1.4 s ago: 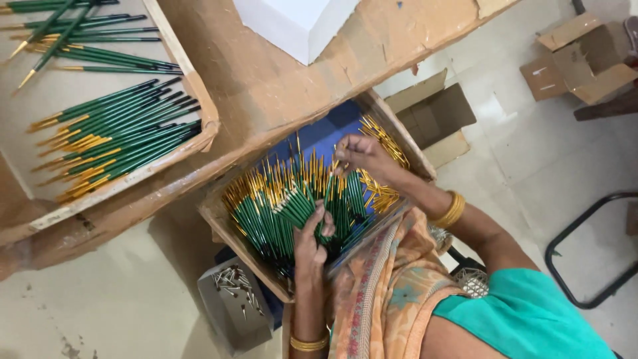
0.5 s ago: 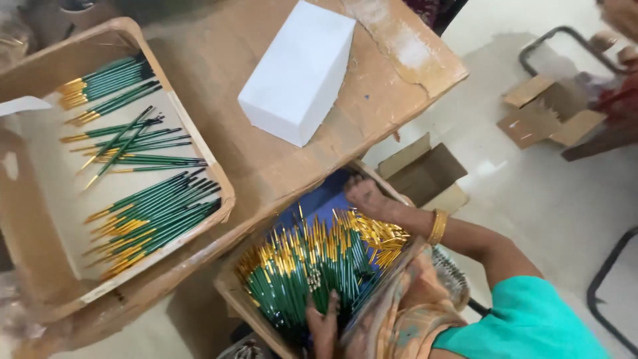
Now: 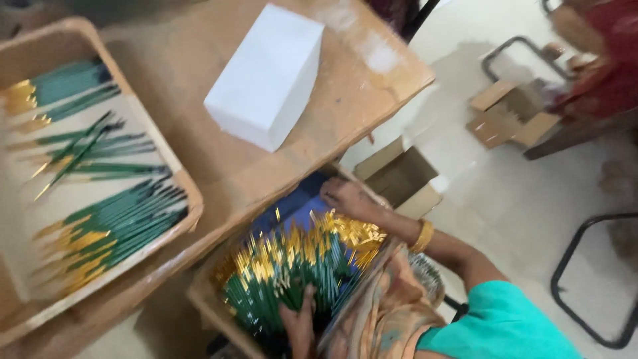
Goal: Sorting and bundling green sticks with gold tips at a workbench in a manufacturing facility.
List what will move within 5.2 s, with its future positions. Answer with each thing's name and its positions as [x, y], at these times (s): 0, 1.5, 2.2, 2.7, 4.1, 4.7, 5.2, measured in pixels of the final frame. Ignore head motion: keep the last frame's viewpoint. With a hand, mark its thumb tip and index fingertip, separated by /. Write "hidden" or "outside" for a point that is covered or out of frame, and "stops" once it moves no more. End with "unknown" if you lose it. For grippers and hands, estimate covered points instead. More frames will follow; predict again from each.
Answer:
bundle of green sticks: [291, 291] [320, 281] [292, 271] [297, 269] [296, 280] [333, 253] [291, 262]
left hand: [314, 286]/[298, 278] [325, 291]/[311, 280] [313, 268]/[312, 260] [316, 271]/[318, 263] [307, 274]/[307, 274] [337, 269]/[324, 252] [314, 257]/[310, 249]
right hand: [328, 199]/[325, 192] [313, 199]/[310, 193] [314, 217]/[316, 220] [319, 220]/[321, 222] [331, 256]/[314, 245] [339, 199]/[343, 201] [322, 201]/[321, 200]

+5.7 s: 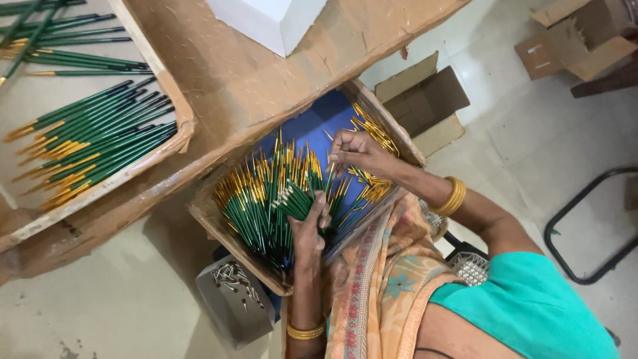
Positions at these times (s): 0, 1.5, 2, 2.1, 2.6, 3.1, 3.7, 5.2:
bundle of green sticks: [297, 203] [292, 210] [307, 214] [306, 215] [293, 210] [303, 204] [305, 222] [311, 228]
left hand: [323, 199]/[322, 195] [313, 213]/[316, 203] [322, 213]/[317, 214] [322, 215]/[318, 212] [318, 207]/[314, 197] [323, 204]/[326, 198] [322, 222]/[321, 220] [323, 229]/[320, 221]
right hand: [334, 154]/[335, 157] [323, 162]/[322, 166] [366, 145]/[364, 139] [362, 142]/[357, 131] [352, 127]/[353, 124] [335, 157]/[332, 163] [361, 133]/[355, 123] [342, 147]/[344, 144]

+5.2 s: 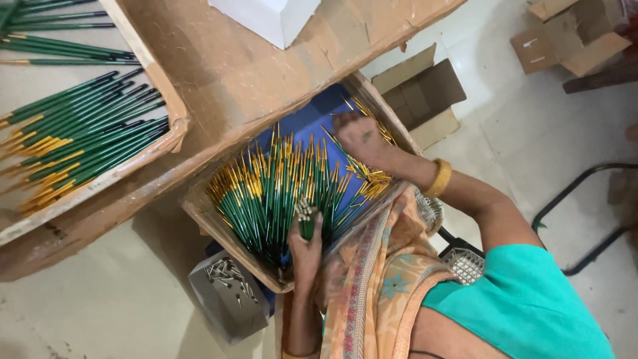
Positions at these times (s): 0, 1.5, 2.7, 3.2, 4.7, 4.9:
bundle of green sticks: [306, 218] [303, 214] [303, 199] [298, 217] [290, 204] [292, 197]
left hand: [319, 219]/[316, 211] [316, 217]/[315, 211] [326, 198]/[325, 191] [312, 215]/[314, 207] [315, 204]/[313, 195] [313, 200]/[315, 189]
right hand: [340, 136]/[342, 133] [342, 146]/[345, 146] [329, 161]/[330, 163] [337, 108]/[331, 96] [344, 120]/[341, 114] [333, 142]/[329, 144]

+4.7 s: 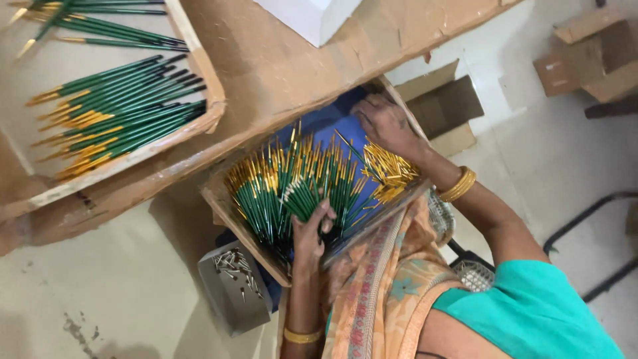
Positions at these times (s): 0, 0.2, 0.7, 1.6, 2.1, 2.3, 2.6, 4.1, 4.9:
bundle of green sticks: [301, 199] [305, 193] [307, 195] [309, 205] [315, 185] [317, 186] [336, 198] [315, 185] [304, 191]
gold brush tip: hidden hidden hidden hidden [354, 134] [354, 149] [358, 146] hidden hidden
left hand: [326, 201]/[324, 192] [325, 197]/[327, 186] [331, 198]/[330, 188] [325, 209]/[312, 194] [335, 187]/[338, 177] [338, 187]/[343, 178] [338, 196]/[338, 187] [333, 187]/[338, 178] [328, 195]/[327, 182]
right hand: [359, 120]/[357, 114] [348, 141]/[344, 142] [351, 148]/[350, 153] [370, 124]/[365, 108] [359, 126]/[359, 127] [361, 136]/[360, 138] [353, 151]/[356, 153] [353, 141]/[352, 142] [343, 142]/[339, 142]

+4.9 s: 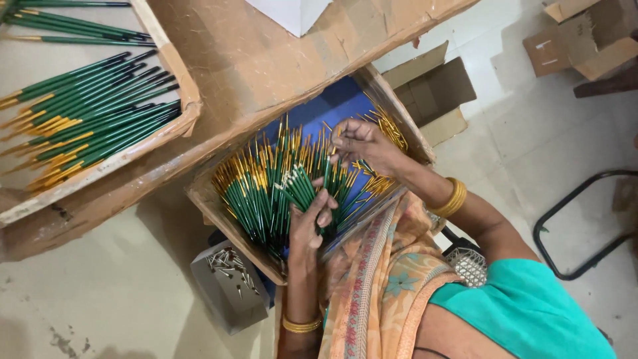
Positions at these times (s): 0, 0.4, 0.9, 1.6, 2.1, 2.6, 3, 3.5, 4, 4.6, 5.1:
bundle of green sticks: [300, 189] [314, 197] [298, 214] [314, 195] [302, 207] [308, 192] [325, 204] [296, 200] [312, 199] [302, 203] [311, 193]
left hand: [324, 193]/[323, 180] [328, 199]/[327, 189] [312, 215]/[312, 204] [334, 197]/[334, 189] [316, 210]/[318, 200] [325, 196]/[330, 186] [321, 207]/[317, 196] [316, 203]/[317, 190] [331, 196]/[332, 186] [319, 206]/[320, 198] [328, 197]/[334, 188]
right hand: [338, 140]/[335, 140] [337, 156]/[339, 156] [363, 120]/[360, 109] [343, 154]/[343, 155] [350, 120]/[352, 111] [345, 145]/[344, 148] [348, 150]/[354, 148] [346, 121]/[348, 118] [339, 158]/[338, 161] [357, 117]/[358, 107] [344, 149]/[342, 153]

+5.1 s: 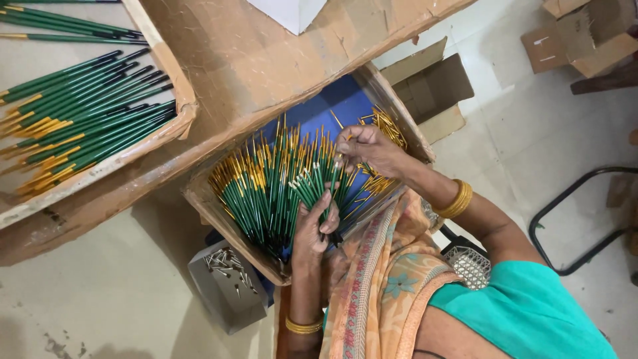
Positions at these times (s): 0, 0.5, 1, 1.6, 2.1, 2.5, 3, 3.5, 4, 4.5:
bundle of green sticks: [310, 189] [329, 202] [299, 202] [305, 194] [331, 206] [299, 214] [310, 188] [321, 190] [304, 204] [312, 183]
left hand: [328, 194]/[333, 185] [329, 206]/[328, 195] [315, 207]/[313, 194] [328, 197]/[329, 185] [326, 209]/[323, 196] [310, 219]/[312, 207] [328, 195]/[332, 183] [336, 192]/[337, 183] [317, 209]/[316, 198] [329, 189]/[332, 177]
right hand: [343, 146]/[341, 150] [347, 168]/[344, 170] [357, 121]/[355, 111] [342, 147]/[343, 150] [346, 162]/[348, 166] [366, 128]/[356, 119] [350, 133]/[349, 128] [346, 156]/[345, 154] [355, 112]/[348, 100] [343, 140]/[343, 141]

